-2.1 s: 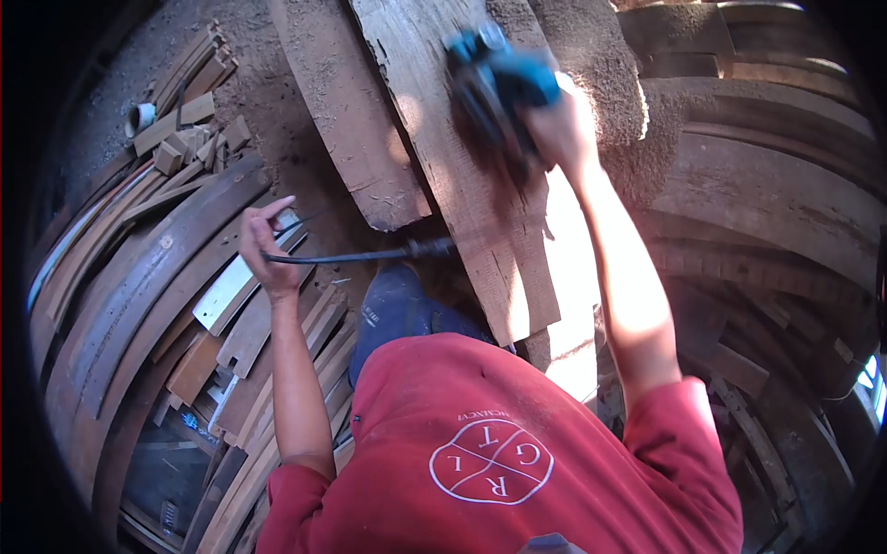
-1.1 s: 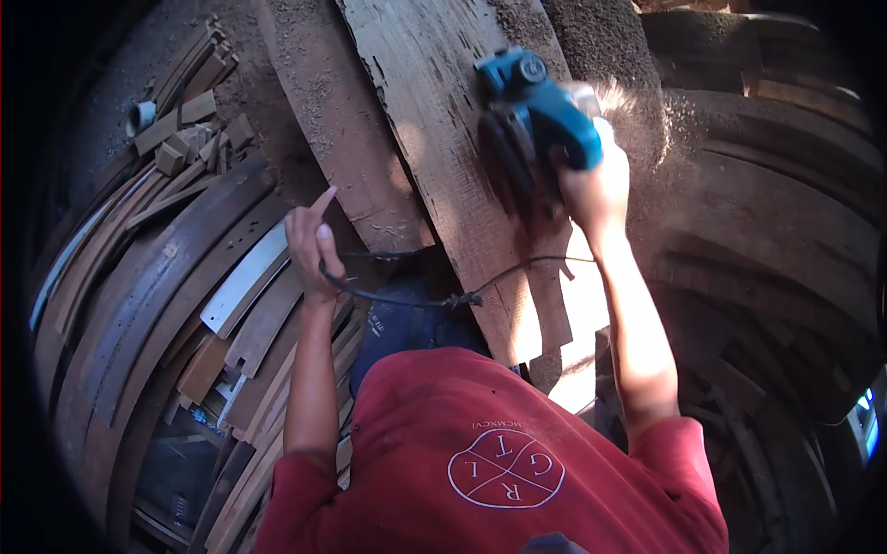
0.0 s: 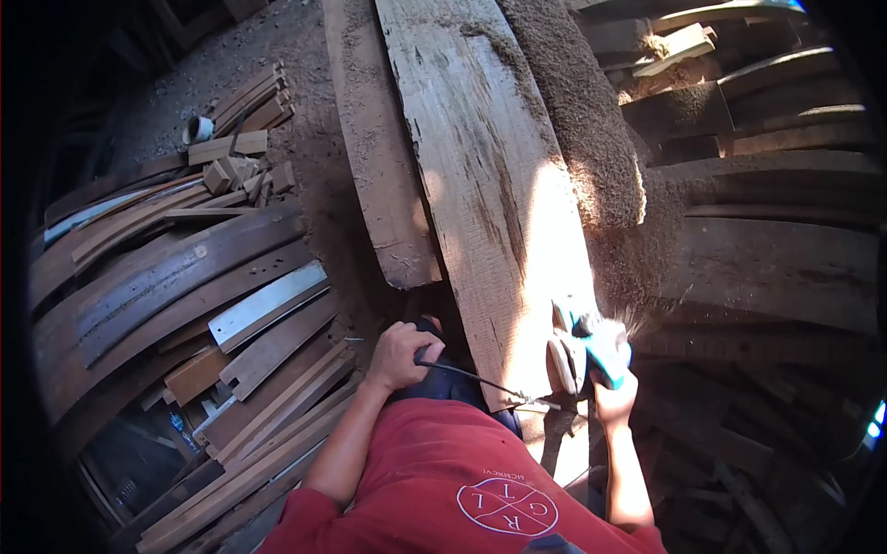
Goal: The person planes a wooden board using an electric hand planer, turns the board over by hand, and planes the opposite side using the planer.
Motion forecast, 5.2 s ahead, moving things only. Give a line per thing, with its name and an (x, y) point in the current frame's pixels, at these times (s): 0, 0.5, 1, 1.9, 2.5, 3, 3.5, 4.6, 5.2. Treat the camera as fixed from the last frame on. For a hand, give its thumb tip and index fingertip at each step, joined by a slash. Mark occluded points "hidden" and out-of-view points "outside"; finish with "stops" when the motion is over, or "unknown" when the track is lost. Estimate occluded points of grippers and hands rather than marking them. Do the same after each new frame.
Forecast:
teal electric hand planer: (586, 348) (528, 104) (571, 200) (566, 159) (547, 127) (531, 101) (598, 378) (527, 94) (577, 388)
black power cord: (499, 388) (474, 275) (486, 289) (491, 256) (469, 206) (450, 163) (533, 406) (420, 179) (494, 426)
left hand: (438, 346)/(435, 346) (376, 289)/(388, 297) (380, 297)/(388, 301) (402, 277)/(412, 284) unknown
right hand: (593, 373)/(599, 361) (545, 101)/(551, 95) (584, 215)/(591, 203) (585, 187)/(585, 171) unknown

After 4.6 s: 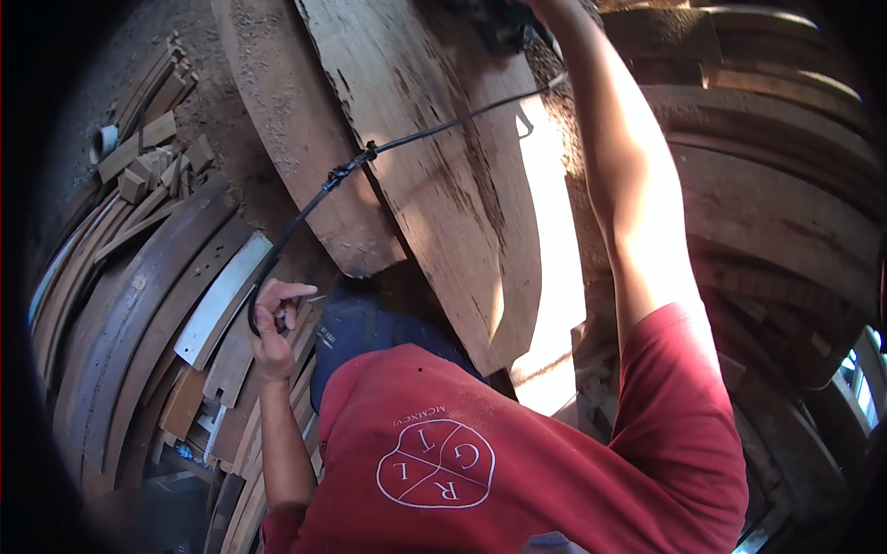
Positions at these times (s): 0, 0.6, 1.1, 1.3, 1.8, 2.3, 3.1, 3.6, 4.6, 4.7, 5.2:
teal electric hand planer: (496, 19) (564, 343) (454, 99) outside (439, 200) (527, 337) (270, 92) (499, 368) (277, 278) (217, 247) (522, 428)
black power cord: (360, 159) (496, 413) (422, 270) (345, 204) (389, 300) (469, 421) (305, 230) (443, 453) (291, 280) (280, 263) (458, 424)
left hand: (258, 306)/(311, 295) (430, 392)/(420, 387) (312, 320)/(324, 317) (259, 315)/(290, 309) (288, 374)/(319, 354) (411, 395)/(404, 386) (228, 360)/(263, 338) (350, 424)/(353, 393) unknown
right hand: outside (572, 369)/(578, 351) (497, 126)/(509, 113) outside (482, 143)/(499, 132) (544, 364)/(549, 348) outside (515, 390)/(521, 364) unknown

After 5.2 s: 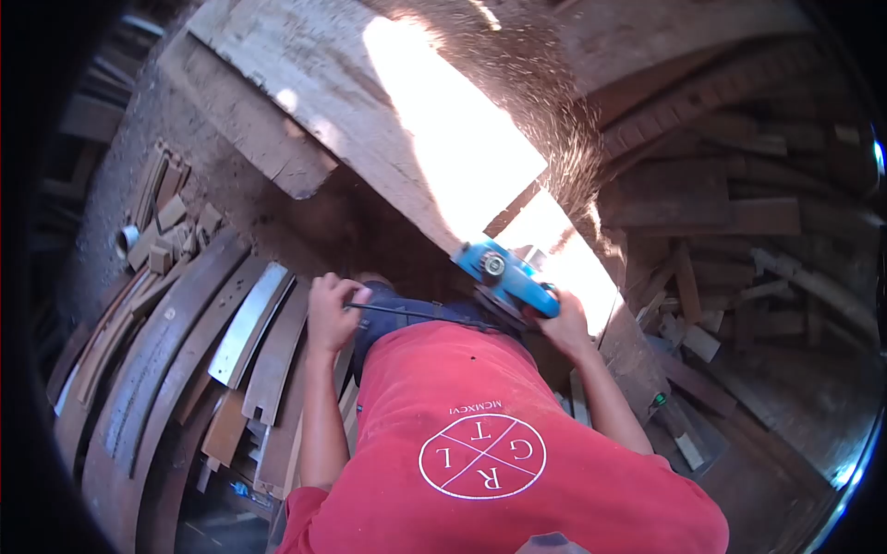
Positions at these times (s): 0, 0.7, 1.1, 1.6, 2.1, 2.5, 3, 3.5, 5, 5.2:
teal electric hand planer: (506, 281) (571, 292) stops
wide pale wooden board: (388, 104) (357, 77) (292, 79) (278, 33) outside outside outside (264, 104) (153, 78) (153, 72)
left hand: (367, 294)/(359, 292) (438, 223)/(436, 239) (386, 260)/(350, 268) (346, 181)/(302, 215) (232, 156)/(147, 61) unknown
right hand: (520, 311)/(535, 282) (571, 309)/(592, 278) (440, 308)/(445, 246) (374, 264)/(383, 184) (259, 191)/(318, 0) (200, 156)/(254, 43) (214, 200)/(233, 58) (370, 280)/(355, 200) unknown

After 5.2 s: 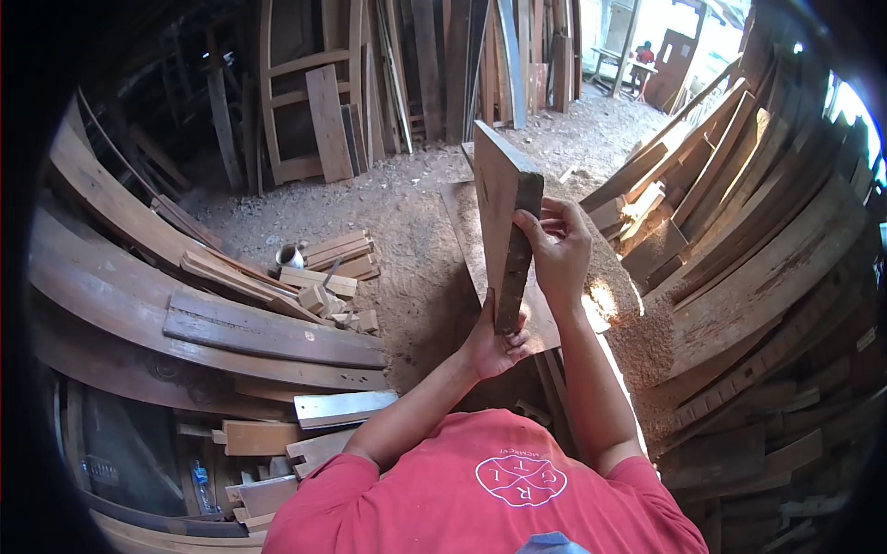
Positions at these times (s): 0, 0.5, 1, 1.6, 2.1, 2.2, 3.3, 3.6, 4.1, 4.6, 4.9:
teal electric hand planer: (640, 470) (640, 470) (640, 470) (640, 470) (654, 459) (650, 449) (567, 230) (582, 255) (591, 275) (576, 247) (609, 318)
wide pale wooden board: (504, 215) (508, 221) (559, 284) (551, 312) stops
black power cord: hidden hidden hidden hidden hidden hidden (605, 330) (612, 326) (608, 325) (604, 328) (618, 374)
left hand: (488, 290)/(518, 315) (494, 294)/(525, 317) (556, 377)/(567, 404) (554, 398)/(549, 421) (536, 344)/(528, 349) (534, 321)/(520, 321) (537, 280)/(515, 286) (536, 281)/(513, 286) (536, 280)/(515, 286) (537, 279)/(511, 284) (532, 281)/(508, 285)
right hand: (516, 214)/(539, 203) (528, 223)/(549, 212) (642, 366)/(640, 371) (650, 464)/(664, 456) (649, 468)/(658, 458) (652, 459)/(658, 451) (569, 218)/(575, 216) (591, 255)/(591, 250) (603, 284)/(604, 274) (578, 223)/(573, 220) (621, 323)/(622, 313)

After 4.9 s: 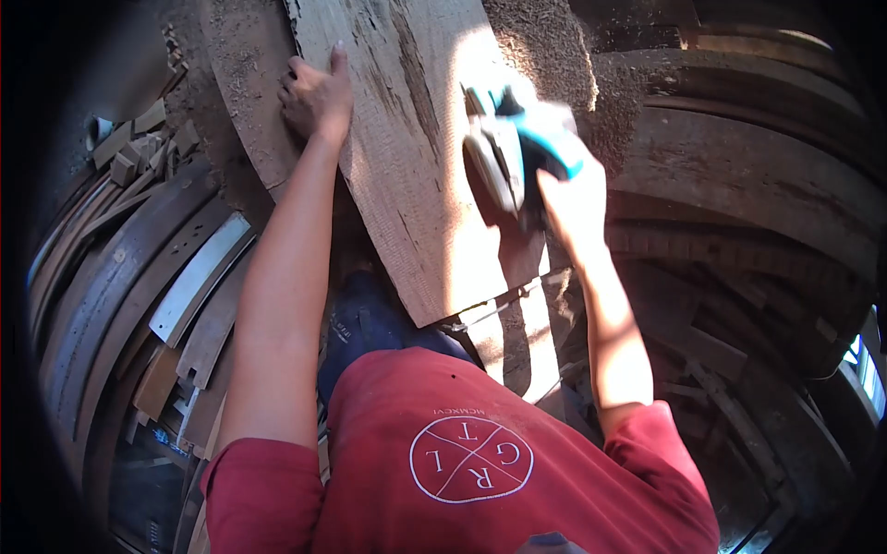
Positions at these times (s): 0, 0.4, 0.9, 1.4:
teal electric hand planer: (516, 145) (546, 248) (483, 23) (475, 8)
black power cord: (506, 301) (528, 361) (510, 231) (511, 215)
right hand: (540, 169)/(549, 140) (559, 296)/(567, 266) (508, 19)/(507, 11) outside

